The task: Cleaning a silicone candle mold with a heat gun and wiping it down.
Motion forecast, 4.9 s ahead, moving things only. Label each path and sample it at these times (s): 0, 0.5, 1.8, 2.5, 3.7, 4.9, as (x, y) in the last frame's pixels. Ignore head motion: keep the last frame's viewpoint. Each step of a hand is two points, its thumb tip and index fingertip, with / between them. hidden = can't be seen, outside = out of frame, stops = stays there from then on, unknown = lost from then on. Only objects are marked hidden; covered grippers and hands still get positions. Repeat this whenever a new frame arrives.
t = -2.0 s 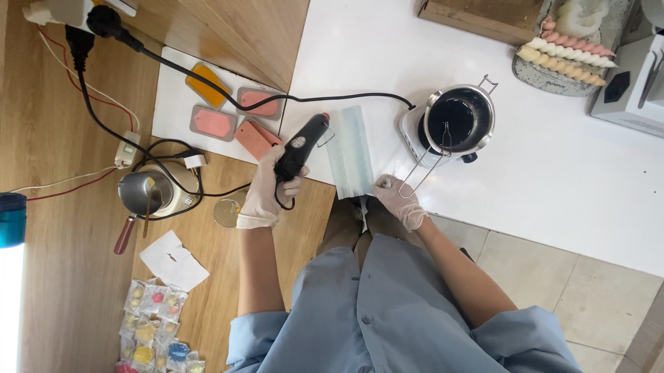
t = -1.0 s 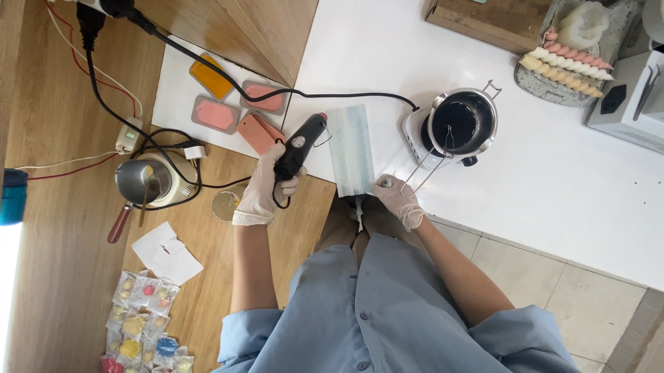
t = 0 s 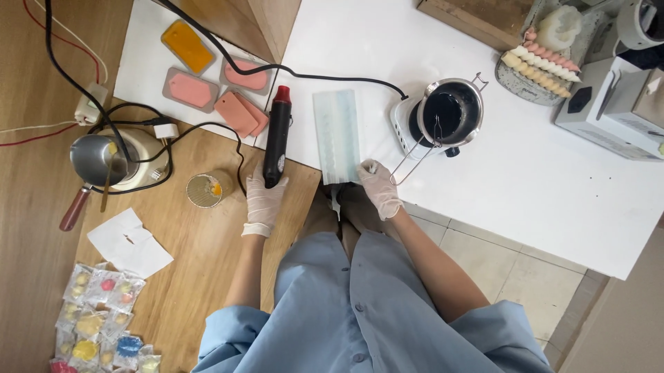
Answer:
translucent silicone candle mold: (337, 137) (324, 167) (367, 141) (385, 122) (383, 174) (376, 196)
crumpled white wipe: (370, 167) (348, 204) (332, 142) (335, 134) (436, 53) (456, 109)
left hand: (289, 179)/(263, 158) (277, 191)/(282, 184) (327, 127)/(343, 97) (326, 61)/(413, 59) (399, 121)/(413, 80) (395, 133)/(420, 119)
right hand: (358, 168)/(360, 171) (340, 194)/(340, 197) (345, 163)/(341, 137) (339, 152)/(343, 135) (437, 65)/(452, 48) (450, 108)/(441, 104)

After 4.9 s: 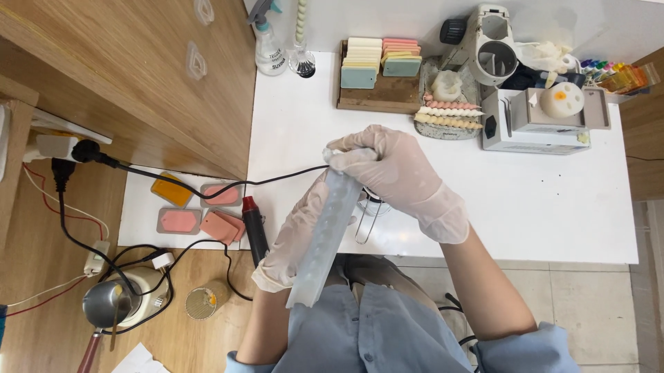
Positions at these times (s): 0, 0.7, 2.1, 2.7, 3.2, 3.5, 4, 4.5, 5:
translucent silicone candle mold: (327, 233) (334, 234) (350, 230) (343, 229) (342, 228) (345, 232) (346, 238) (310, 218) (326, 225)
crumpled white wipe: (342, 155) (361, 167) (366, 179) (369, 157) (364, 168) (383, 146) (369, 158) (381, 163) (352, 159)
left hand: (320, 186)/(340, 172) (322, 191)/(341, 178) (338, 193)/(345, 175) (340, 188)/(348, 172) (340, 187)/(348, 171) (335, 188)/(345, 174) (345, 193)/(350, 177) (292, 168)/(330, 148) (313, 190)/(336, 145)
right hand: (335, 156)/(335, 156) (345, 170)/(346, 159) (365, 179)/(357, 167) (363, 157)/(358, 158) (356, 165)/(365, 162) (374, 148)/(381, 143) (363, 158)/(366, 152) (381, 167)/(373, 148) (344, 163)/(350, 148)

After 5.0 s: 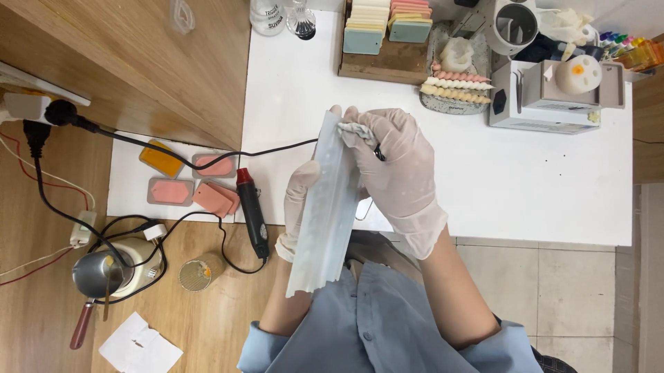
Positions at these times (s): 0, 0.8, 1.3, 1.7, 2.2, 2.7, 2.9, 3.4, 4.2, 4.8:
translucent silicone candle mold: (326, 203) (321, 195) (326, 182) (332, 179) (329, 171) (320, 156) (326, 161) (336, 172) (355, 187) (358, 181)
crumpled white wipe: (357, 133) (325, 146) (363, 115) (332, 144) (323, 176) (297, 262) (347, 150) (325, 152) (349, 109) (392, 132)
left hand: (313, 166)/(340, 116) (303, 147)/(316, 92) (301, 135)/(342, 79) (318, 125)/(341, 76) (302, 122)/(325, 64) (290, 103)/(327, 51) (298, 106)/(329, 55) (311, 116)/(324, 63) (317, 115)/(362, 62) (299, 126)/(343, 57)
right hand: (348, 137)/(355, 120) (334, 157)/(327, 143) (362, 124)/(353, 111) (337, 155)/(330, 145) (332, 196)/(320, 180) (307, 255)/(305, 248) (346, 162)/(333, 143) (336, 176)/(324, 150) (356, 139)/(351, 114) (385, 150)/(379, 135)

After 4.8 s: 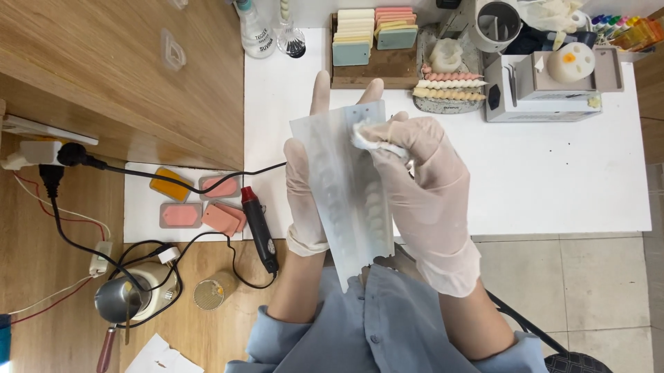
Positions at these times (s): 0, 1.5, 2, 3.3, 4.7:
translucent silicone candle mold: (345, 192) (408, 131) (410, 133) (378, 126) (389, 99)
crumpled white wipe: (373, 142) (416, 121) (414, 56) (365, 171) (418, 161)
left hand: (281, 146)/(321, 75) (356, 54)/(382, 18) (392, 21)/(424, 6) (365, 22)/(405, 1) (321, 59)/(360, 50)
right hand: (369, 159)/(361, 145) (417, 126)/(408, 115) (413, 80)/(412, 52) (384, 188)/(363, 167) (417, 164)/(413, 158)

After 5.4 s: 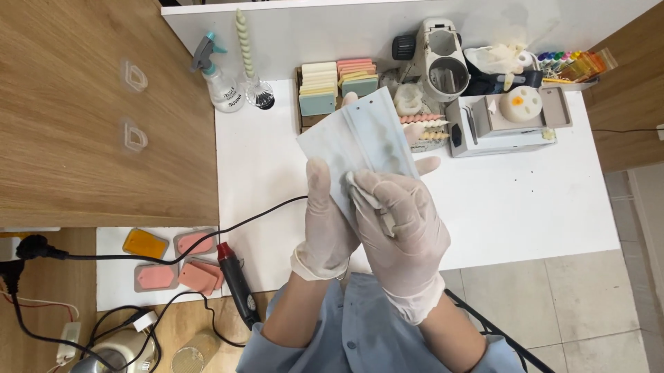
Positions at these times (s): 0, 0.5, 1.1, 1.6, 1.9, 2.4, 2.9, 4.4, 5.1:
translucent silicone candle mold: (365, 166) (338, 169) (324, 161) (321, 172) (335, 165) (327, 190) (326, 150) (306, 152) (278, 143)
crumpled white wipe: (368, 198) (333, 205) (330, 187) (336, 218) (323, 188) (358, 188) (358, 184) (345, 188) (315, 189)
left hand: (302, 164)/(356, 97) (292, 155)/(355, 119) (251, 153)/(329, 103) (264, 152)/(327, 118) (275, 153)/(332, 101) (276, 144)/(315, 131) (286, 149)/(351, 132) (273, 153)/(315, 122) (242, 150)/(283, 111)
right hand: (355, 196)/(366, 180) (331, 211)/(327, 195) (329, 203)/(326, 180) (331, 218)/(324, 210) (319, 192)/(318, 171) (351, 193)/(348, 182) (350, 186)/(357, 172) (332, 195)/(331, 177) (318, 198)/(314, 176)

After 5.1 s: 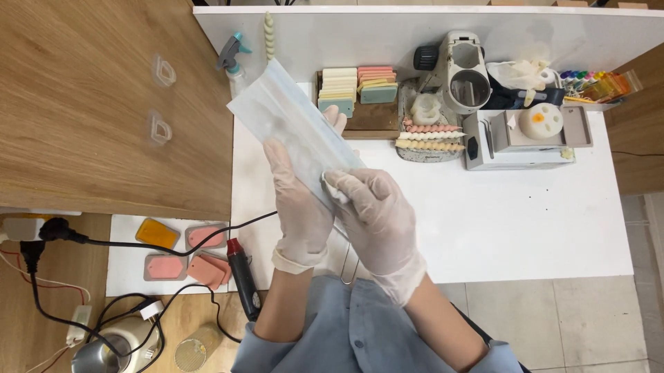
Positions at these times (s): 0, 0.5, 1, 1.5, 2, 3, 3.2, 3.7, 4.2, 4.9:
translucent silicone candle mold: (301, 140) (297, 139) (291, 146) (299, 152) (311, 167) (294, 122) (288, 115) (304, 115) (326, 137) (306, 173)
crumpled white wipe: (334, 188) (350, 192) (342, 200) (356, 203) (394, 191) (371, 198) (332, 211) (338, 208) (349, 217) (364, 226)
left hand: (266, 144)/(307, 108) (259, 143)/(303, 109) (287, 137)/(293, 110) (305, 144)/(313, 118) (276, 143)/(304, 118) (277, 143)/(325, 108) (265, 140)/(316, 104) (276, 139)/(329, 108) (279, 152)/(353, 126) (311, 196)/(278, 158)
right hand: (336, 197)/(335, 175) (337, 207)/(326, 190) (339, 211)/(335, 191) (346, 213)/(338, 198) (381, 196)/(374, 188) (353, 209)/(344, 198) (332, 220)/(328, 201) (337, 218)/(335, 199) (348, 229)/(344, 207) (342, 225)/(340, 203)

